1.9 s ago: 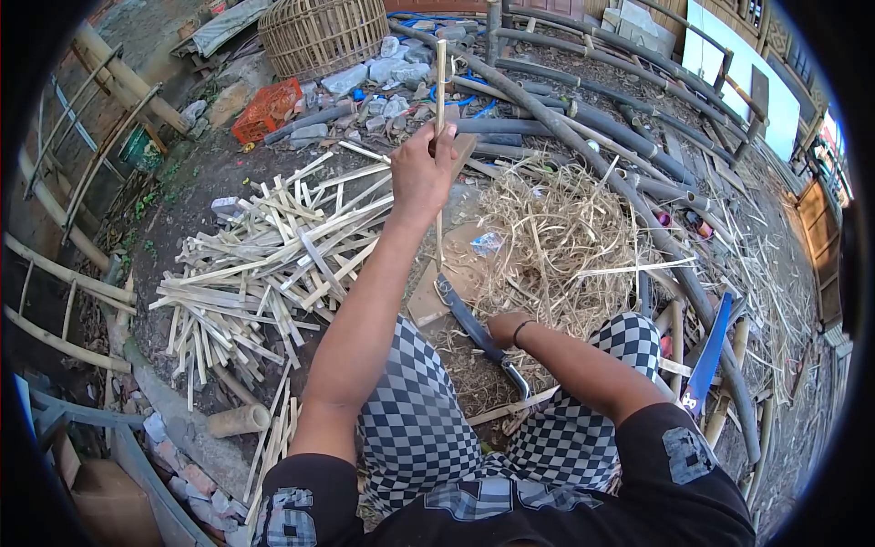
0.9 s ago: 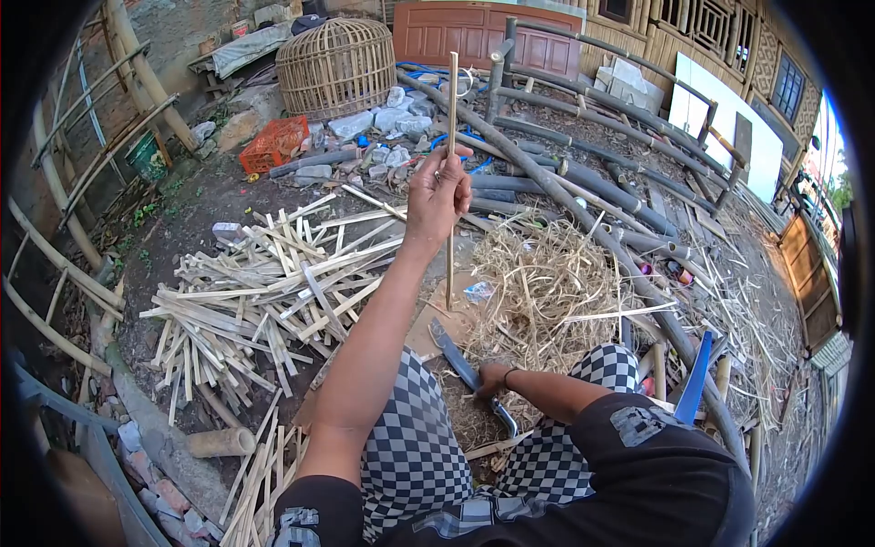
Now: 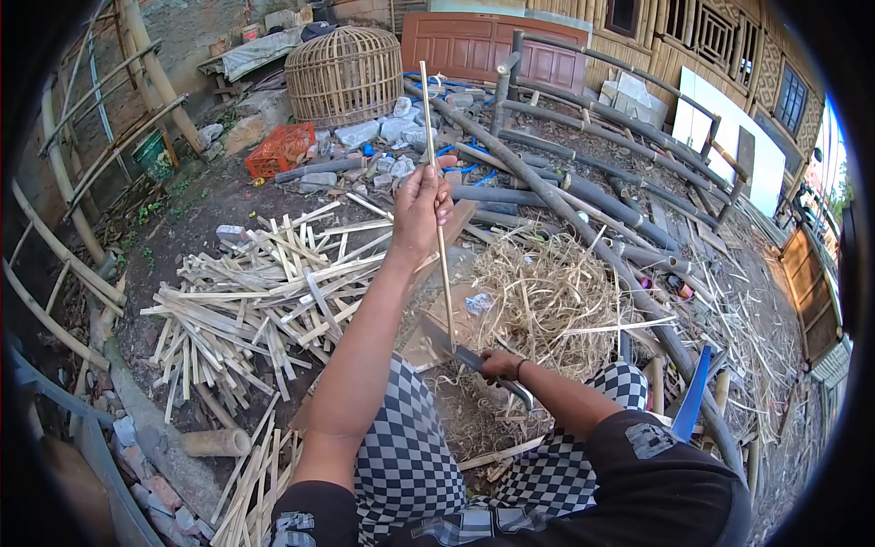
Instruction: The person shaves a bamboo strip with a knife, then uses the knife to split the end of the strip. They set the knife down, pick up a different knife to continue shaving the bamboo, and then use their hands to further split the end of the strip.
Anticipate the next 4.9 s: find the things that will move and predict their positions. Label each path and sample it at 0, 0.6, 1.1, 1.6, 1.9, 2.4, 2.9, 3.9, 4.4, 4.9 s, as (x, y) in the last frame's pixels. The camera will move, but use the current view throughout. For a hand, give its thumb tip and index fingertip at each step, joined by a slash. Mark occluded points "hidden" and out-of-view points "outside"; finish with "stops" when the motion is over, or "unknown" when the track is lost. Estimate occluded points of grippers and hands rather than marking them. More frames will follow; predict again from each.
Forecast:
thin bamboo strip: (437, 208) (474, 258) (472, 240) (435, 218) (434, 225) (467, 247) (468, 264) (467, 284) (460, 270) (463, 286)
machete with metal handle: (474, 361) (545, 264) (518, 268) (505, 264) (497, 269) (509, 244) (533, 245) (526, 245) stops
left hand: (431, 162)/(454, 159) (460, 184)/(466, 171) (458, 180)/(465, 170) (403, 164)/(397, 148) (407, 166)/(380, 142) (466, 195)/(462, 163) (422, 188)/(435, 166) (407, 183)/(417, 168) (414, 182)/(416, 172) (407, 180)/(412, 170)
right hand: (478, 369)/(474, 364) (510, 264)/(515, 253) (490, 280)/(496, 265) (488, 283)/(494, 272) (481, 285)/(488, 276) (508, 238)/(501, 261) (528, 228)/(518, 248) (520, 234)/(513, 256) stops

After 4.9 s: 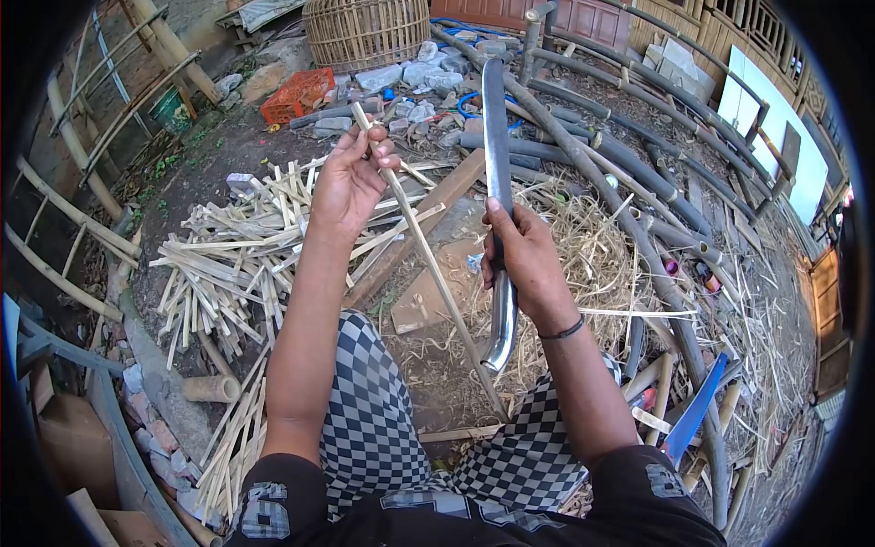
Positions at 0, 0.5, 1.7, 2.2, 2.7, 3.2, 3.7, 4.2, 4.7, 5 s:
thin bamboo strip: (427, 254) (409, 270) (401, 241) (427, 222) (464, 245) (456, 243) (448, 239) (452, 238) (440, 242) (426, 239)
machete with metal handle: (500, 215) (500, 218) (498, 220) (493, 204) (505, 188) (494, 201) (486, 201) (477, 202) (463, 205) (455, 202)
left hand: (363, 129)/(371, 117) (323, 117)/(340, 97) (335, 123)/(353, 98) (440, 166)/(427, 138) (483, 209)/(476, 190) (464, 195)/(458, 182) (452, 176)/(452, 153) (448, 175)/(453, 156) (436, 177)/(436, 160) (416, 173)/(425, 162)
right hand: (491, 198)/(487, 223) (492, 202)/(484, 226) (489, 205)/(484, 230) (492, 199)/(481, 207) (496, 208)/(492, 195) (491, 217)/(489, 204) unknown

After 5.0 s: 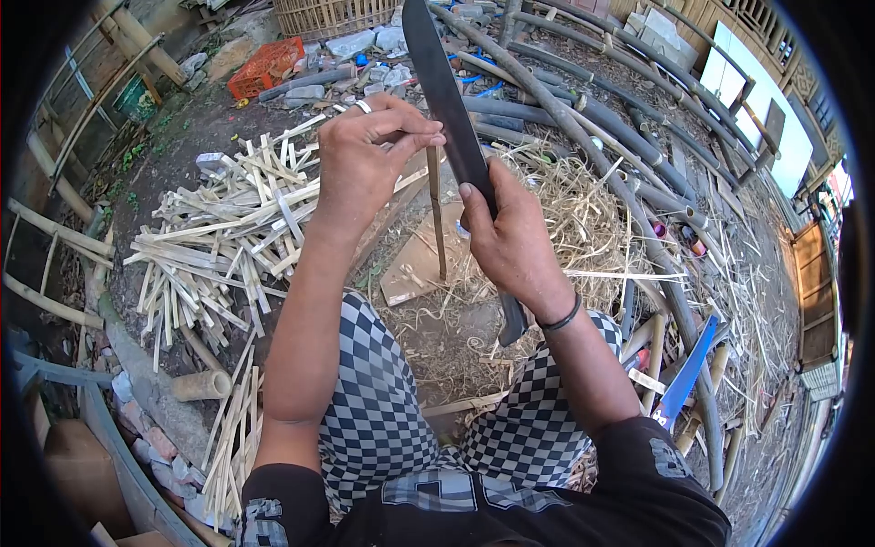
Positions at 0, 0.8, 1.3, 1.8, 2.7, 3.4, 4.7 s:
thin bamboo strip: (436, 205) (397, 201) (402, 205) (383, 206) (391, 217) (379, 208) (395, 196)
machete with metal handle: (468, 164) (425, 170) (444, 166) (414, 199) (422, 212) (429, 203) (430, 232)
left hand: (422, 132)/(433, 121) (394, 123)/(389, 113) (414, 133)/(406, 121) (376, 117)/(366, 110) (380, 123)/(378, 120) (383, 111)/(390, 130) (382, 117)/(390, 131)
right hand: (469, 187)/(474, 178) (430, 186)/(440, 179) (435, 187)/(446, 183) (412, 213)/(422, 206) (420, 220)/(429, 212) (422, 225)/(428, 221) (429, 251)/(436, 245)

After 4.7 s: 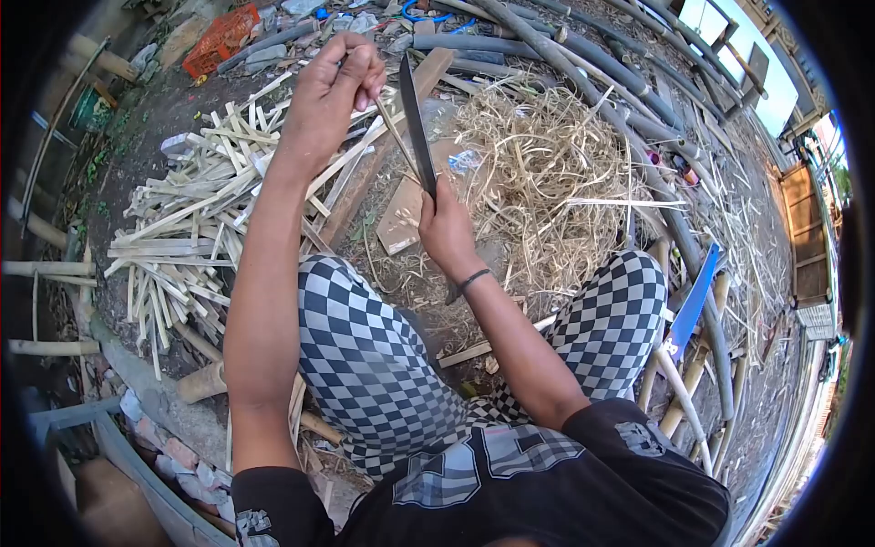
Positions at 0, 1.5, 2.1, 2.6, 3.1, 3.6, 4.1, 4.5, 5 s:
thin bamboo strip: (392, 130) (384, 148) (392, 148) (387, 157) (389, 144) (363, 158) (355, 163) (368, 160) (368, 161)
machete with metal handle: (427, 171) (417, 192) (420, 191) (418, 197) (394, 181) (393, 192) (396, 193) (377, 180) (414, 193)
left hand: (370, 44)/(380, 59) (301, 65)/(307, 57) (306, 57)/(316, 52) (320, 45)/(335, 80) (317, 29)/(330, 81) (269, 62)/(290, 104) (245, 82)/(267, 117) (279, 70)/(293, 112) (283, 68)/(299, 112)
right hand: (428, 191)/(434, 185) (423, 214)/(428, 202) (426, 213)/(431, 202) (427, 224)/(428, 212) (406, 222)/(408, 205) (404, 227)/(405, 208) (401, 223)/(401, 205) (395, 217)/(392, 199) (426, 220)/(423, 204)

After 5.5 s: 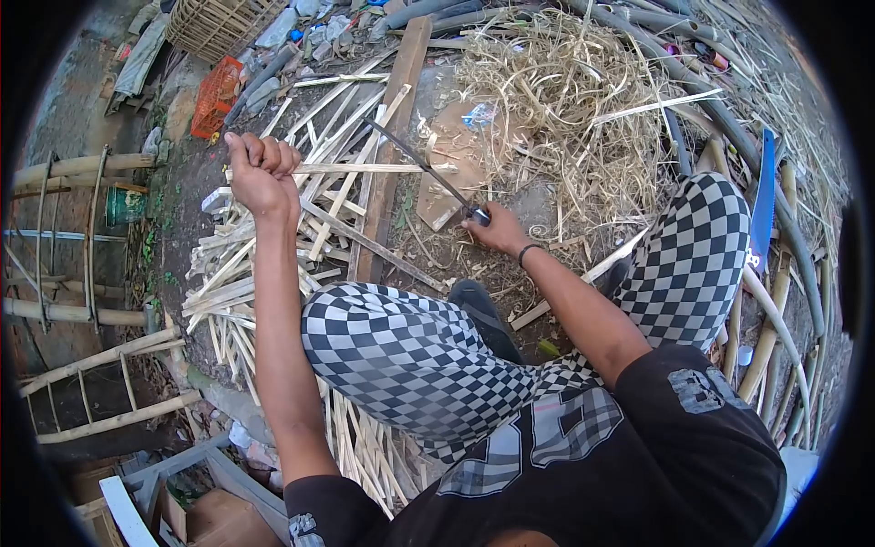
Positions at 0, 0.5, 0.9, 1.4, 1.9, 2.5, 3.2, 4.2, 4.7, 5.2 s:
thin bamboo strip: (342, 168) (349, 153) (351, 152) (353, 154) (351, 151) (363, 149) (361, 151) (354, 150) stops
machete with metal handle: (444, 185) (399, 171) (429, 175) (463, 183) (470, 195) (433, 180) (467, 186) (377, 163) (419, 170) (479, 186)
left hand: (226, 130)/(256, 158) (246, 95)/(277, 130) (248, 98)/(274, 132) (249, 97)/(277, 134) (244, 96)/(273, 131) (275, 87)/(289, 139) (265, 92)/(277, 139) (253, 92)/(273, 133) (254, 93)/(275, 131) (235, 96)/(276, 128)
right hand: (462, 219)/(481, 212) (427, 207)/(445, 196) (436, 197)/(456, 193) (469, 208)/(486, 206) (473, 218)/(489, 214) (439, 204)/(452, 193) (466, 204)/(480, 201) (409, 202)/(429, 190) (435, 203)/(452, 197) (481, 219)/(497, 223)

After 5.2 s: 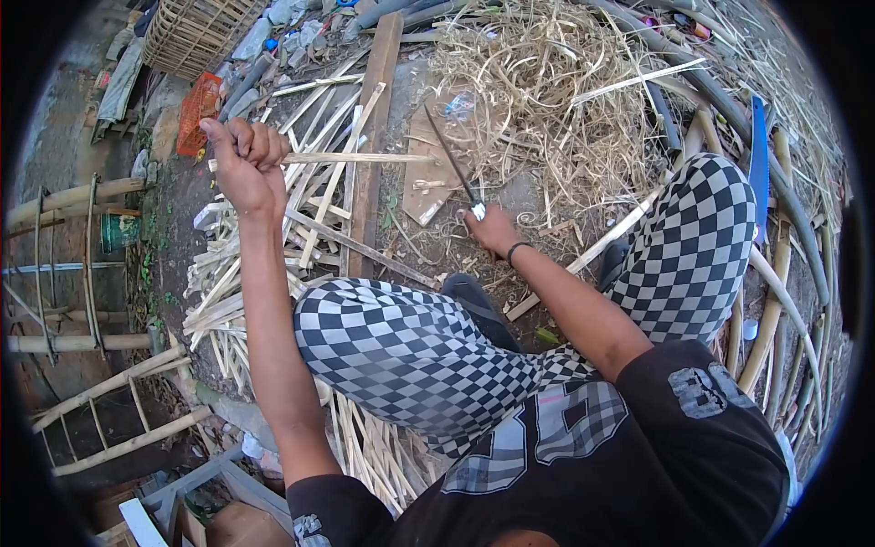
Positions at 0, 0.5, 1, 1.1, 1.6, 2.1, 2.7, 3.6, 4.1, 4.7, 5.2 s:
machete with metal handle: (462, 178) (431, 169) (414, 169) (413, 173) (448, 178) (400, 184) (350, 169) (438, 173) (429, 175) (456, 182) (444, 174)
left hand: (198, 121)/(242, 147) (230, 105)/(254, 153) (219, 110)/(243, 153) (215, 117)/(239, 157) (217, 125)/(241, 168) (216, 122)/(237, 164) (217, 120)/(239, 161) (203, 147)/(227, 171) (201, 149)/(227, 173) (173, 148)/(227, 152) (204, 131)/(233, 156)
right hand: (468, 212)/(485, 214) (433, 198)/(451, 200) (425, 197)/(440, 190) (417, 196)/(436, 192) (454, 198)/(469, 191) (411, 206)/(429, 194) (383, 207)/(404, 193) (437, 200)/(451, 198) (441, 206)/(453, 195) (453, 203)/(461, 204) (446, 180)/(452, 180)

